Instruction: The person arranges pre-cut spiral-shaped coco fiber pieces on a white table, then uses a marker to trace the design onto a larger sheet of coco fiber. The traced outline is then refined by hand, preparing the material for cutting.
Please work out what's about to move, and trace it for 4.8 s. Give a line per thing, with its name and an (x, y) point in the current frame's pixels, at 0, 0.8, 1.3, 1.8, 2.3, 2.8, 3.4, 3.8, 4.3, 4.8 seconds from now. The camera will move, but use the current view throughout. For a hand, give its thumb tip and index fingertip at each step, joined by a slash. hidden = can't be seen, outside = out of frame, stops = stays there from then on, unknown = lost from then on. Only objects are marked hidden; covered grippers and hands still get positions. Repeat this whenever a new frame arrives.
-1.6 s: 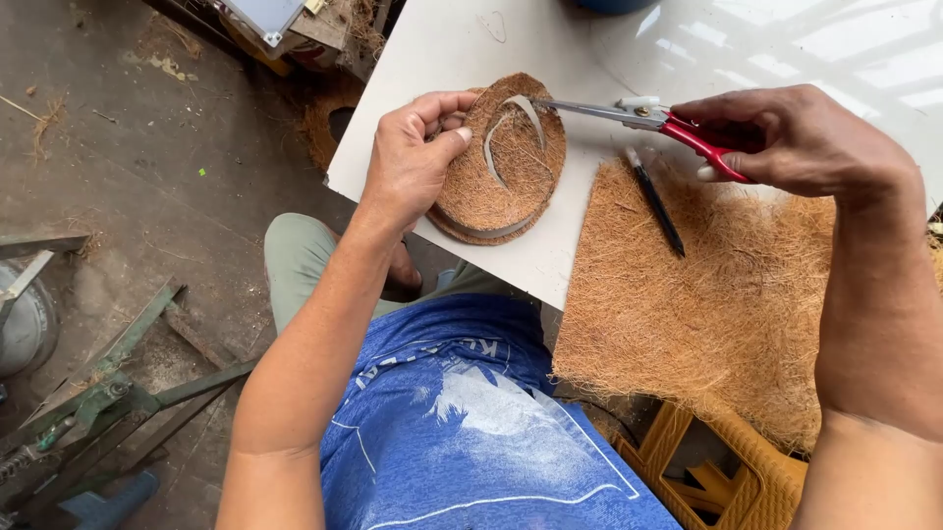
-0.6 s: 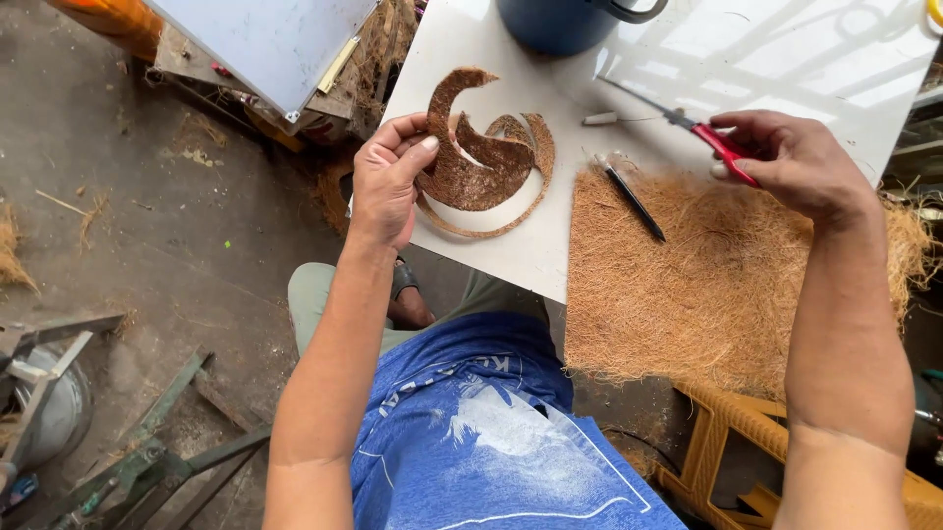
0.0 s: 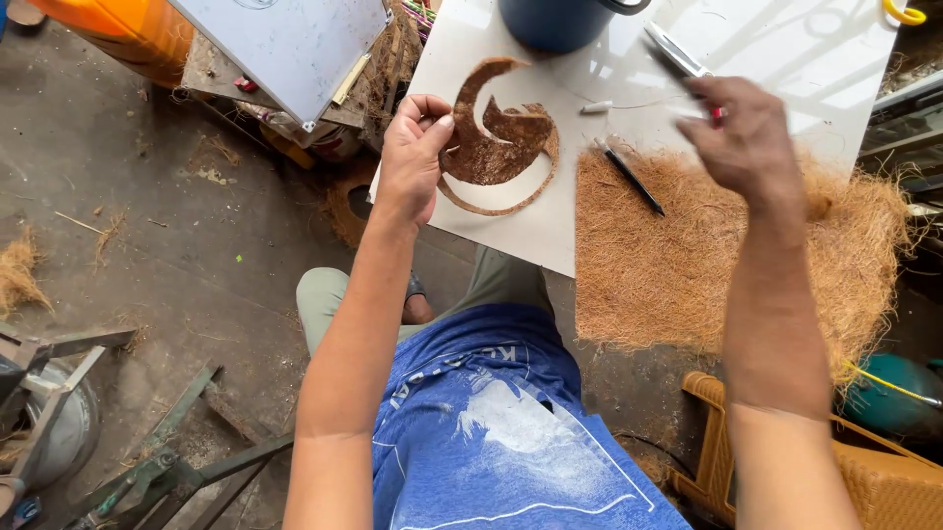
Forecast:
red-handled scissors: (698, 77) (731, 90) stops
coco fiber ring cutout with leaf shapes: (504, 169) (494, 159) (499, 153) (486, 159) (485, 162) (489, 163) (491, 167) stops
solid curved coco fiber offcut: (489, 141) (687, 173) (695, 175) stops
left hand: (451, 119)/(446, 109) (399, 121)/(405, 85) (401, 118)/(416, 105) (418, 176)/(412, 150) (430, 166)/(419, 127) (440, 164)/(438, 118) (440, 165)/(437, 122) (456, 187)/(432, 125) (393, 179)/(365, 139) (408, 178)/(398, 184)
right hand: (676, 126)/(688, 83) (723, 178)/(737, 161) (435, 225)/(449, 199) (537, 154)/(548, 136) (527, 164)/(533, 142) (534, 160)/(535, 137) (533, 158)/(541, 136) (538, 192)/(550, 163) (582, 198)/(588, 170) (596, 114)/(602, 95)

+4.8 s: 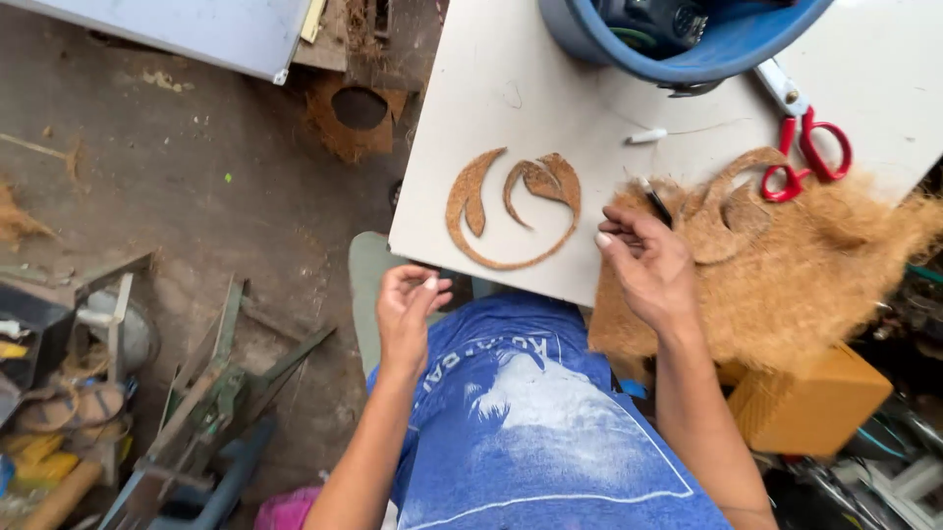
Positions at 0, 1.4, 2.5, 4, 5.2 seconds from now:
solid curved coco fiber offcut: (722, 213) (722, 213) (722, 213) (702, 209) (827, 96)
left hand: (434, 281)/(423, 272) (454, 222)/(441, 169) (466, 324)/(466, 302) (529, 390)/(512, 367) (500, 293)/(482, 287)
right hand: (602, 237)/(610, 209) (561, 203)/(574, 192) (579, 375)/(583, 357) (742, 249)/(758, 220) (613, 275)/(611, 237)

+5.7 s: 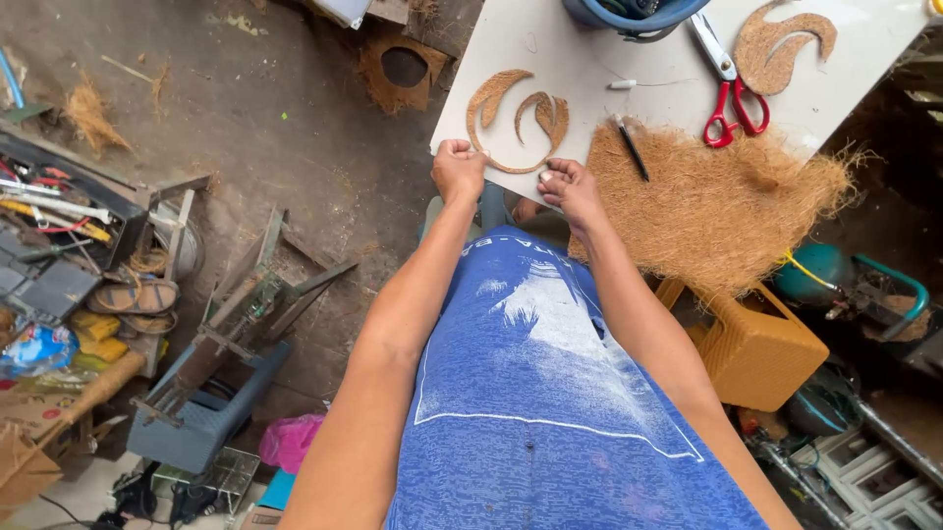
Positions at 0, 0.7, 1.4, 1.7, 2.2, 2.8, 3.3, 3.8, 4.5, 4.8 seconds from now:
left hand: (484, 155)/(468, 148) (458, 157)/(459, 120) (445, 156)/(458, 125) (448, 157)/(458, 124) (451, 163)/(457, 120) (488, 176)/(504, 134) (478, 145)/(487, 97) (473, 151)/(478, 101) (473, 213)/(467, 207) (505, 212)/(527, 178)
right hand: (542, 177)/(550, 162) (538, 176)/(550, 158) (536, 181)/(548, 163) (534, 181)/(548, 163) (533, 180)/(547, 161) (557, 155)/(566, 131) (543, 141)/(563, 125) (552, 154)/(574, 130) (545, 198)/(557, 181) (543, 206)/(552, 187)

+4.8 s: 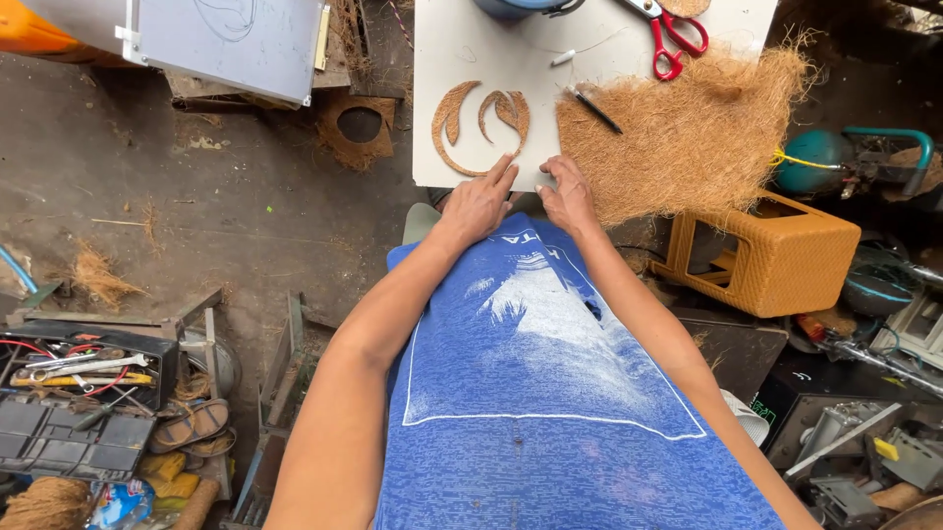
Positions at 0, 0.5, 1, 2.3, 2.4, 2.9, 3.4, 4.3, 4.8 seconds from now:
left hand: (508, 207)/(516, 169) (516, 191)/(521, 151) (477, 202)/(475, 199) (441, 132)/(435, 116) (440, 132)/(435, 116) (440, 132)/(430, 116) (449, 134)/(433, 119) (442, 162)/(428, 144) (510, 179)/(515, 152)
right hand: (539, 189)/(541, 170) (542, 191)/(541, 173) (547, 186)/(546, 172) (544, 188)/(544, 174) (545, 187)/(544, 172) (545, 183)/(545, 169) (521, 133)/(535, 122) (545, 159)/(548, 154) (676, 179)/(677, 177)

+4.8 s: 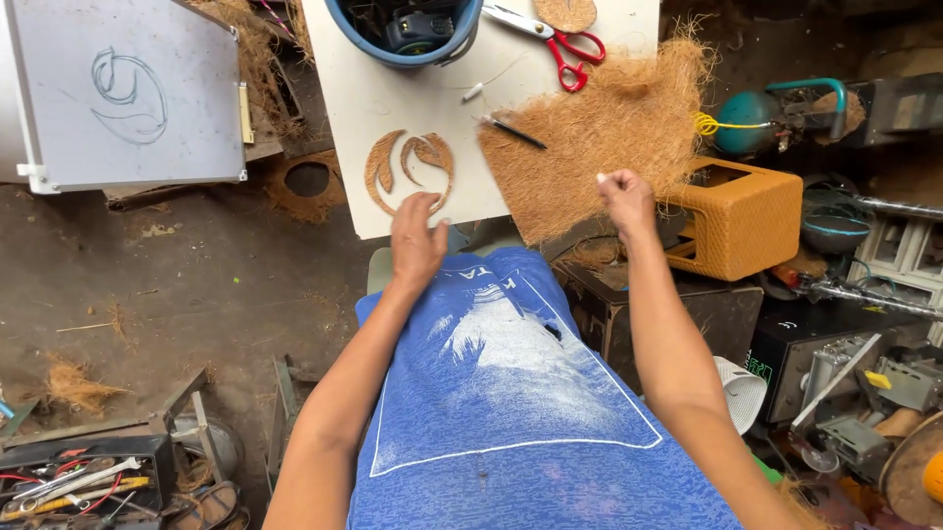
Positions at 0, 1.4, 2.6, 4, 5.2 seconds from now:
left hand: (443, 221)/(440, 195) (561, 183)/(554, 133) (543, 121)/(541, 111) (637, 148)/(642, 106) (620, 168)/(628, 111)
right hand: (603, 184)/(603, 182) (555, 99)/(549, 96) (557, 126)/(552, 120) (630, 73)/(632, 53) (681, 92)/(702, 68)

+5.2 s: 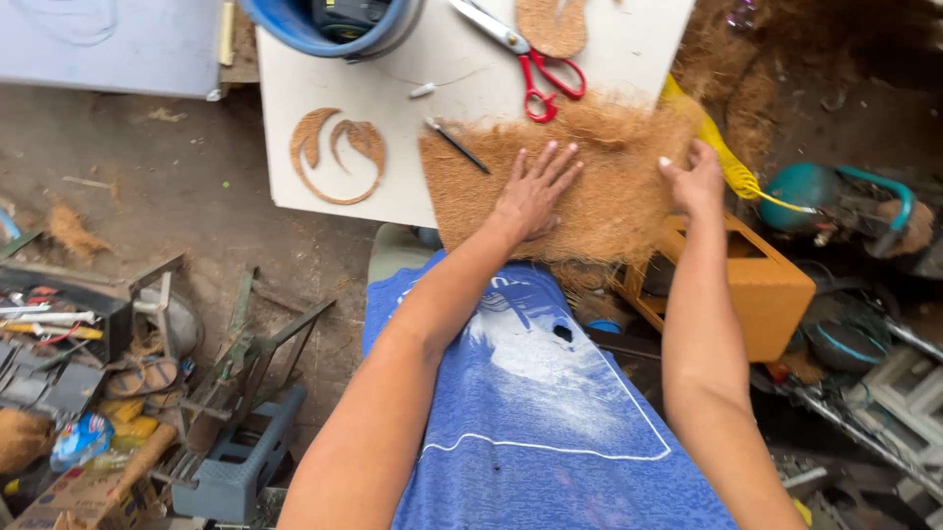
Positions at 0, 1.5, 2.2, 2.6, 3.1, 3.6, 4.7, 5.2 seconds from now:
coco fiber ring cutout with leaf shapes: (337, 156) (337, 156) (337, 156) (337, 156) (337, 156) (337, 156) (334, 159) (449, 208)
black marker pen: (458, 146) (450, 137) (500, 122) (500, 95) (457, 120) (439, 152) (365, 77) (365, 77)
small white marker cap: (421, 91) (421, 91) (418, 94) (435, 111) (418, 141) (427, 170) (387, 97) (387, 97)
left hand: (556, 222)/(581, 163) (439, 235)/(430, 233) (407, 128)/(399, 99) (419, 115)/(414, 110) (393, 146)/(396, 138) (397, 178)/(401, 173) (282, 164)/(265, 156) (403, 216)/(405, 204)
right hand: (658, 158)/(697, 138) (453, 159)/(457, 141) (479, 133)/(496, 100) (488, 93)/(498, 83) (447, 119)/(459, 106) (439, 145)/(451, 145) (350, 160)/(355, 158) (470, 203)/(479, 190)

